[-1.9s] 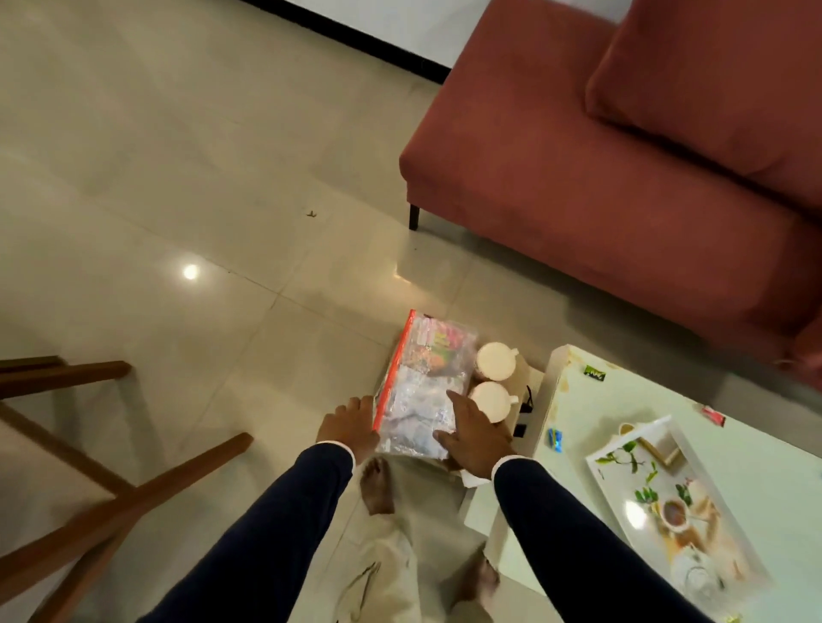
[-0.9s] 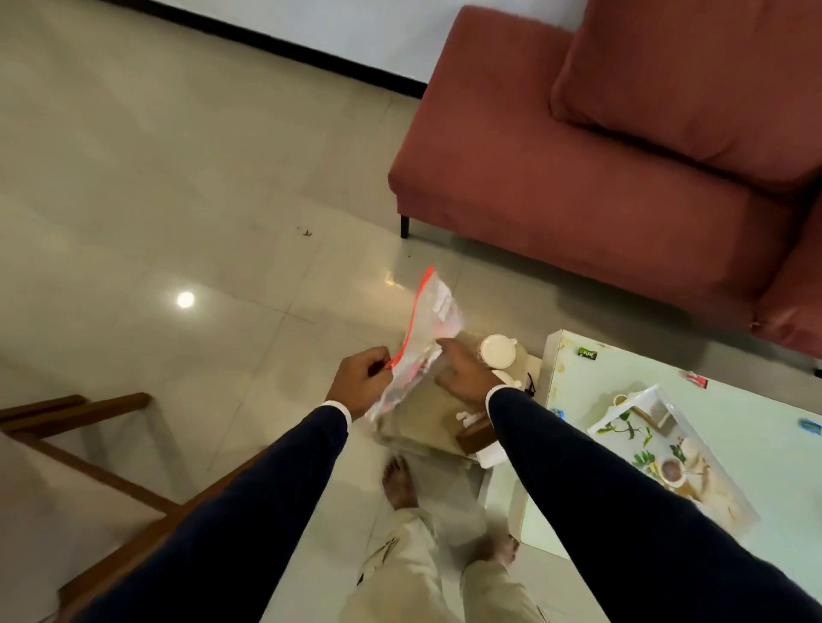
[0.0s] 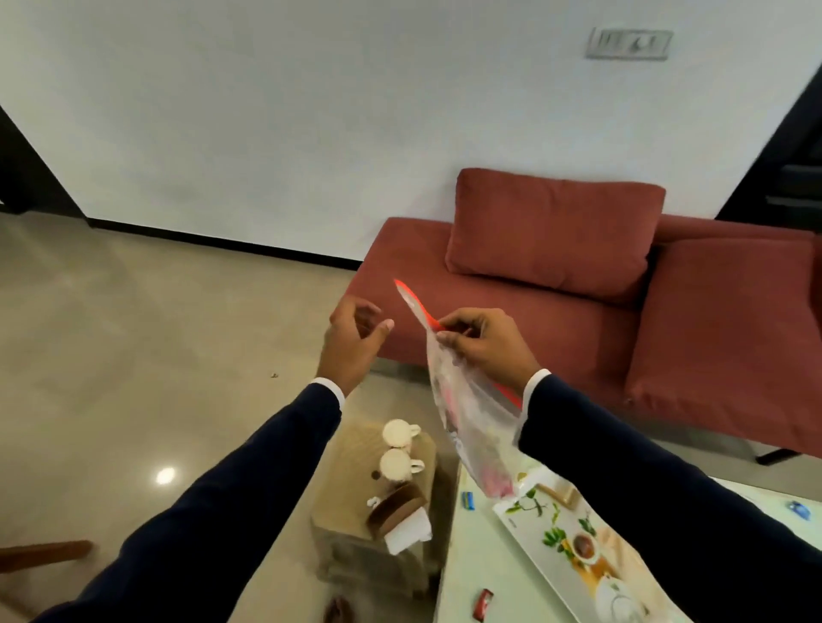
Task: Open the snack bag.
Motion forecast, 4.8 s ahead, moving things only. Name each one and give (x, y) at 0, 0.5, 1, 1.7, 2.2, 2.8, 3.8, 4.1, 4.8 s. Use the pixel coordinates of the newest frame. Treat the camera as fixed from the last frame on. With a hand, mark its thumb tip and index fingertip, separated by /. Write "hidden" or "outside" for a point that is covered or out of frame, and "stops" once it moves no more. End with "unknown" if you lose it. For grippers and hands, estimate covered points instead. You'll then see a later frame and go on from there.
clear zip bag with red seal: (469, 405) (551, 537) outside outside outside outside outside outside outside
left hand: (390, 327)/(378, 317) (540, 422)/(549, 421) (569, 572)/(586, 563) outside outside outside outside outside outside
right hand: (440, 340)/(436, 336) (550, 430)/(543, 420) (583, 578)/(581, 555) outside outside outside outside outside outside

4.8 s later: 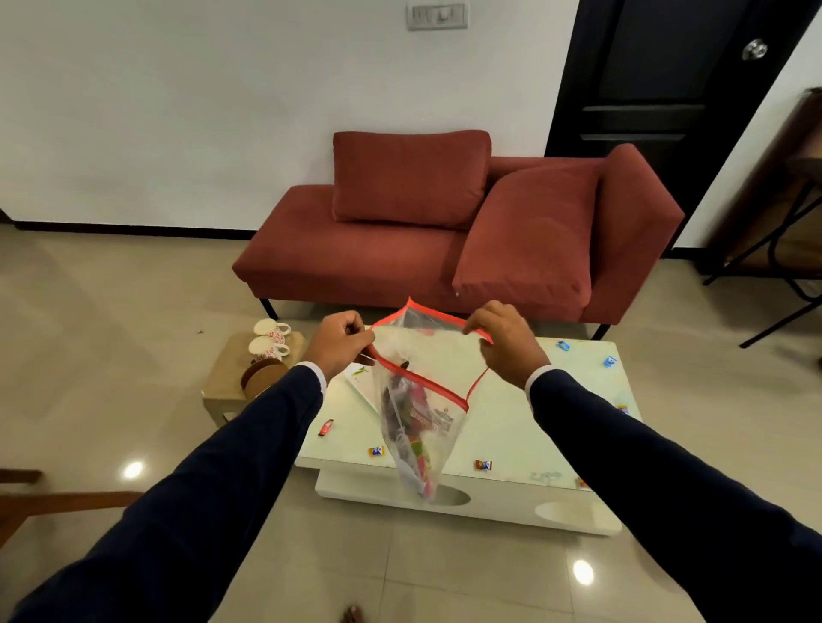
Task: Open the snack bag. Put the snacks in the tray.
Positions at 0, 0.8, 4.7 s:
clear zip bag with red seal: (421, 401) (394, 326) (324, 369)
left hand: (364, 339)/(357, 340) (340, 327)/(349, 339) (273, 334)/(282, 348)
right hand: (488, 340)/(470, 335) (386, 257)/(380, 270) (376, 331)/(378, 317)

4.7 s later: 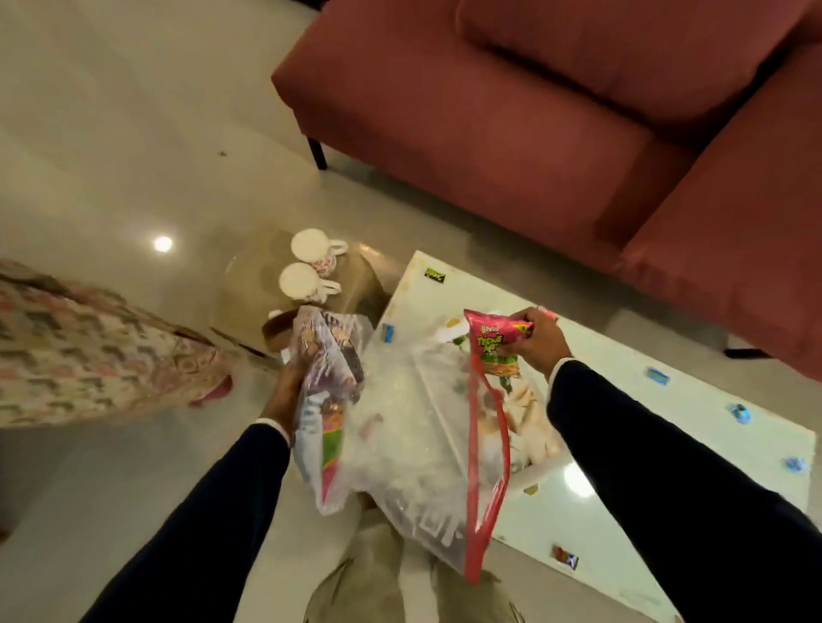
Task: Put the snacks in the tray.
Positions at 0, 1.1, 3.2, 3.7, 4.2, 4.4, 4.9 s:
clear zip bag with red seal: (401, 439) (410, 456) hidden hidden outside outside (644, 152)
pink and green snack packet: (496, 342) (435, 343) hidden (442, 351) stops
dark salted peanuts packet: (334, 349) (363, 381) hidden hidden hidden hidden outside
yellow and red snack packet: hidden hidden hidden hidden (751, 144) (696, 99) (501, 153)
pink and green snack packet: (324, 456) (351, 471) hidden hidden (784, 321) (736, 267) (567, 253)
left hand: (322, 340)/(333, 354) (360, 378)/(369, 380) unknown
right hand: (499, 360)/(509, 330) (446, 349)/(466, 334) unknown

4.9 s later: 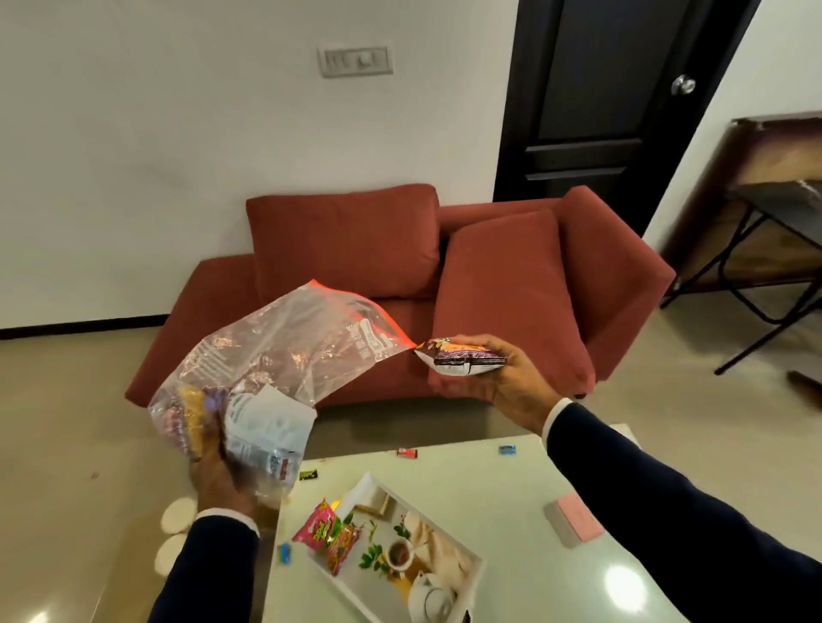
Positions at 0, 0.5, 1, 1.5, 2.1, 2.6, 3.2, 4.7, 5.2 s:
clear zip bag with red seal: (276, 379) (262, 432) (285, 475) (282, 480) (277, 479) (288, 479) (361, 493) (399, 447) (359, 437)
dark salted peanuts packet: (460, 357) (403, 471) (368, 510) (360, 499) stops
yellow and red snack packet: (199, 417) (181, 474) (219, 508) (217, 509) (215, 504) (225, 504) (287, 494) hidden (373, 403)
pink and green snack packet: (267, 437) (245, 495) (272, 524) (269, 526) (265, 525) (274, 524) (330, 554) (366, 528) (329, 514)
left hand: (218, 409)/(235, 403) (204, 462)/(229, 456) (233, 505)/(252, 500) (231, 511)/(247, 505) (226, 507)/(241, 503) (237, 507)/(249, 501) (291, 507)/(307, 500) (316, 456)/(339, 452) (295, 476)/(294, 462)
right hand: (456, 372)/(451, 345) (414, 482)/(401, 463) (386, 519)/(373, 502) (359, 503)/(372, 472) (359, 506)/(361, 485) (360, 505)/(369, 490) (439, 473)/(422, 469) unknown

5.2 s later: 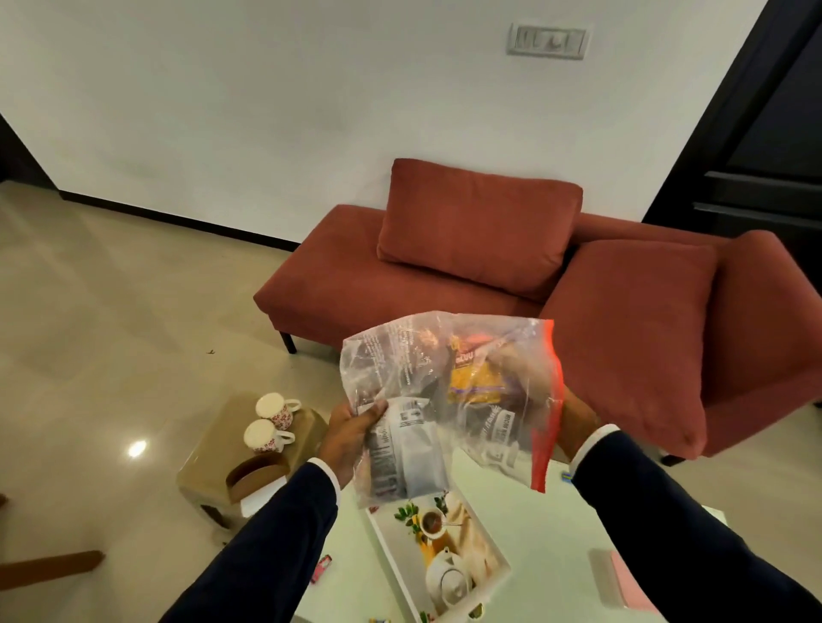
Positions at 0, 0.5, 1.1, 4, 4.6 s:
clear zip bag with red seal: (450, 398) (407, 432) (321, 443) (445, 392) (445, 427)
yellow and red snack packet: (479, 370) (504, 394) (401, 493) (394, 507) (394, 507)
pink and green snack packet: (403, 452) (344, 450) (320, 476) (463, 381) (447, 406)
left hand: (386, 407)/(387, 396) (304, 432)/(297, 424) (288, 462)/(287, 454) (359, 376)/(368, 359) (414, 442)/(403, 403)
right hand: (488, 365)/(482, 360) (506, 389)/(509, 382) (407, 491)/(408, 483) (509, 379)/(495, 371) (463, 415)/(457, 402)

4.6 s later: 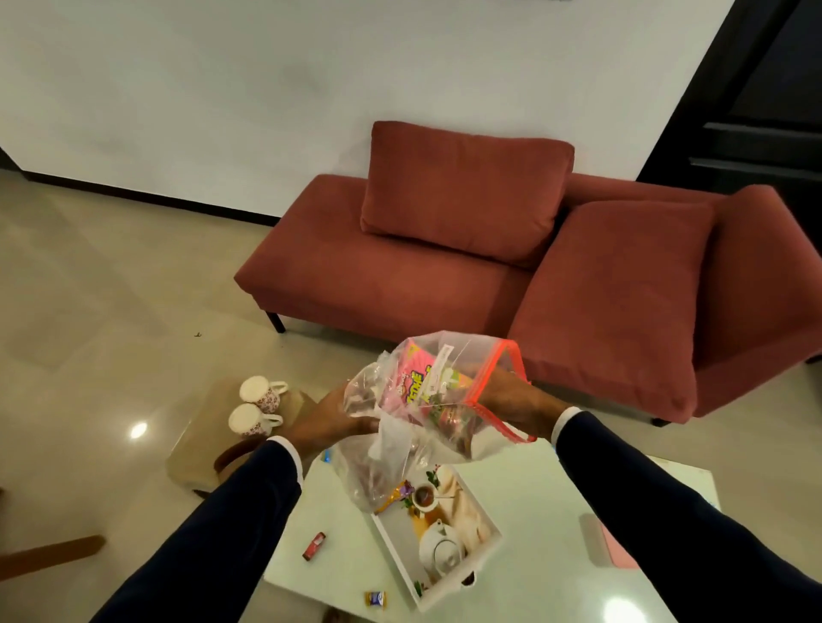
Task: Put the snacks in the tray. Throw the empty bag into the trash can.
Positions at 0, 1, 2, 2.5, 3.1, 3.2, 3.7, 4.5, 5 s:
clear zip bag with red seal: (424, 411) (294, 427) (361, 467) (441, 575) outside outside outside outside outside
pink and green snack packet: (426, 388) (423, 436) (417, 449) (417, 449) (417, 449) (417, 449) (417, 449) hidden hidden
left hand: (388, 430)/(381, 386) (282, 453)/(272, 442) (329, 484)/(328, 460) (442, 575)/(444, 502) outside outside outside outside outside
right hand: (442, 398)/(437, 383) (426, 443)/(434, 435) (382, 450)/(410, 420) (483, 590)/(483, 550) outside outside outside outside outside

